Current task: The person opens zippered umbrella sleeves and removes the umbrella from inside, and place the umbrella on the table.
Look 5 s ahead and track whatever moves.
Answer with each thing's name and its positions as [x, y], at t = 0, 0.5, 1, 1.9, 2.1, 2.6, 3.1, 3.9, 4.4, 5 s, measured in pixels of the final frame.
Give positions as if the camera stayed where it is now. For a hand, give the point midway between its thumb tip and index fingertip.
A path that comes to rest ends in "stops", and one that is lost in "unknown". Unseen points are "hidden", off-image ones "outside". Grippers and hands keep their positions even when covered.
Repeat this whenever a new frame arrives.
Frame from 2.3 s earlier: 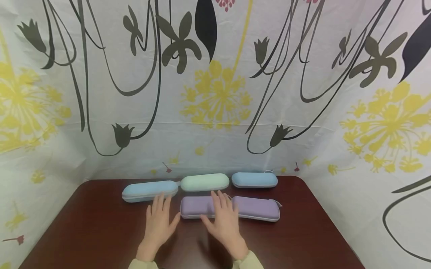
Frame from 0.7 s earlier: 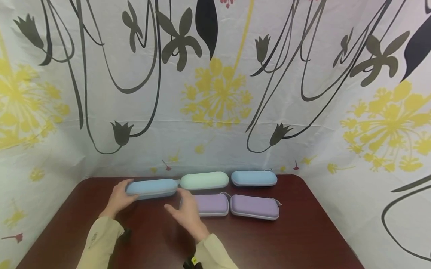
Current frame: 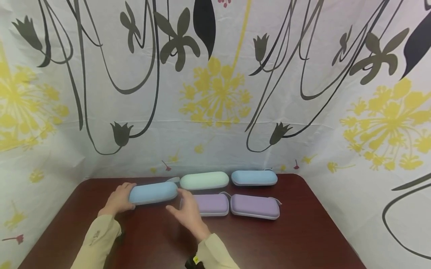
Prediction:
light blue zippered umbrella case: [153, 194] [149, 202] [141, 222] [137, 229] [141, 230] [166, 236] [190, 237] [195, 242] stops
left hand: [138, 196] [133, 206] [124, 225] [123, 231] [127, 233] [150, 236] [173, 236] [179, 241] stops
right hand: [176, 198] [175, 204] [174, 215] [167, 224] [171, 225] [194, 233] [219, 235] [226, 229] stops

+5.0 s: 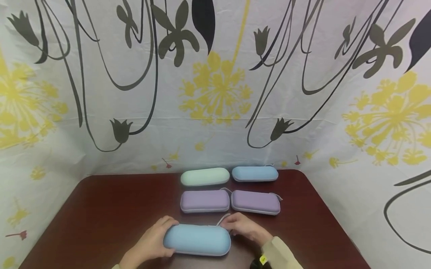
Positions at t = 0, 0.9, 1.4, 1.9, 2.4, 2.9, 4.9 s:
right hand: [224, 227] [223, 228] [225, 226] [235, 233] [238, 246] [233, 253] [214, 258]

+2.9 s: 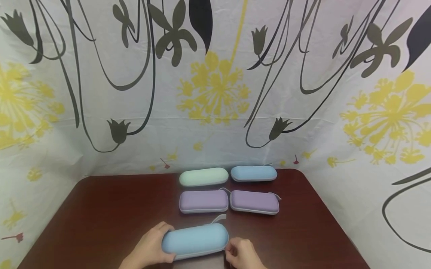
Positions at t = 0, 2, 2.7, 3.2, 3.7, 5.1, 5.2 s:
right hand: [232, 253] [213, 258] outside outside outside outside outside

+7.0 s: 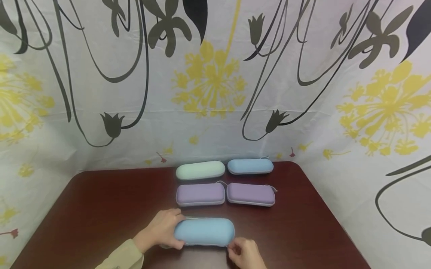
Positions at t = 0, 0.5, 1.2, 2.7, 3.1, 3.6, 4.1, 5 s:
light blue zippered umbrella case: [204, 232] [204, 231] [203, 230] [203, 244] [200, 244] [194, 243] [194, 244] [189, 245]
left hand: [188, 232] [187, 233] [187, 233] [187, 227] [193, 221] [195, 222] [194, 234] [186, 239]
right hand: [234, 251] [223, 249] [202, 250] [220, 237] [215, 251] [210, 254] [210, 253] [202, 238]

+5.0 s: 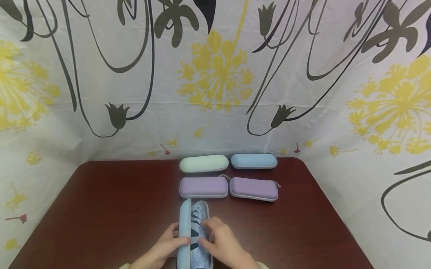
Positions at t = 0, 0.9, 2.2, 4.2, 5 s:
light blue zippered umbrella case: [191, 238] [191, 238] [191, 236] [69, 234] [55, 236]
folded blue and black umbrella: [199, 238] [205, 238] [222, 227] [321, 237] [313, 236]
left hand: [189, 232] [190, 232] [182, 234] [64, 240] unknown
right hand: [204, 231] [204, 235] [227, 217] [324, 227] [313, 224]

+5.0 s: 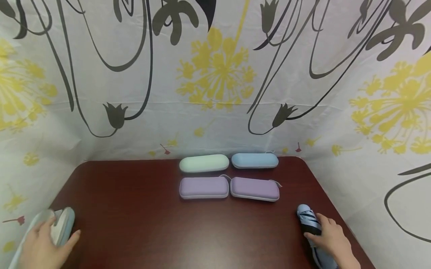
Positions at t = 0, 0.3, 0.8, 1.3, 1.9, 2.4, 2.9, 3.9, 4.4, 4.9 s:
purple zippered umbrella case: [204, 188] [204, 188] [204, 188] [204, 188] [202, 187] [197, 187] [193, 191] [194, 218] [196, 224] [196, 224]
right hand: [315, 225] [291, 211] [243, 199] [231, 187] [223, 186] [221, 184] [217, 189] [222, 219] [225, 224] [228, 212]

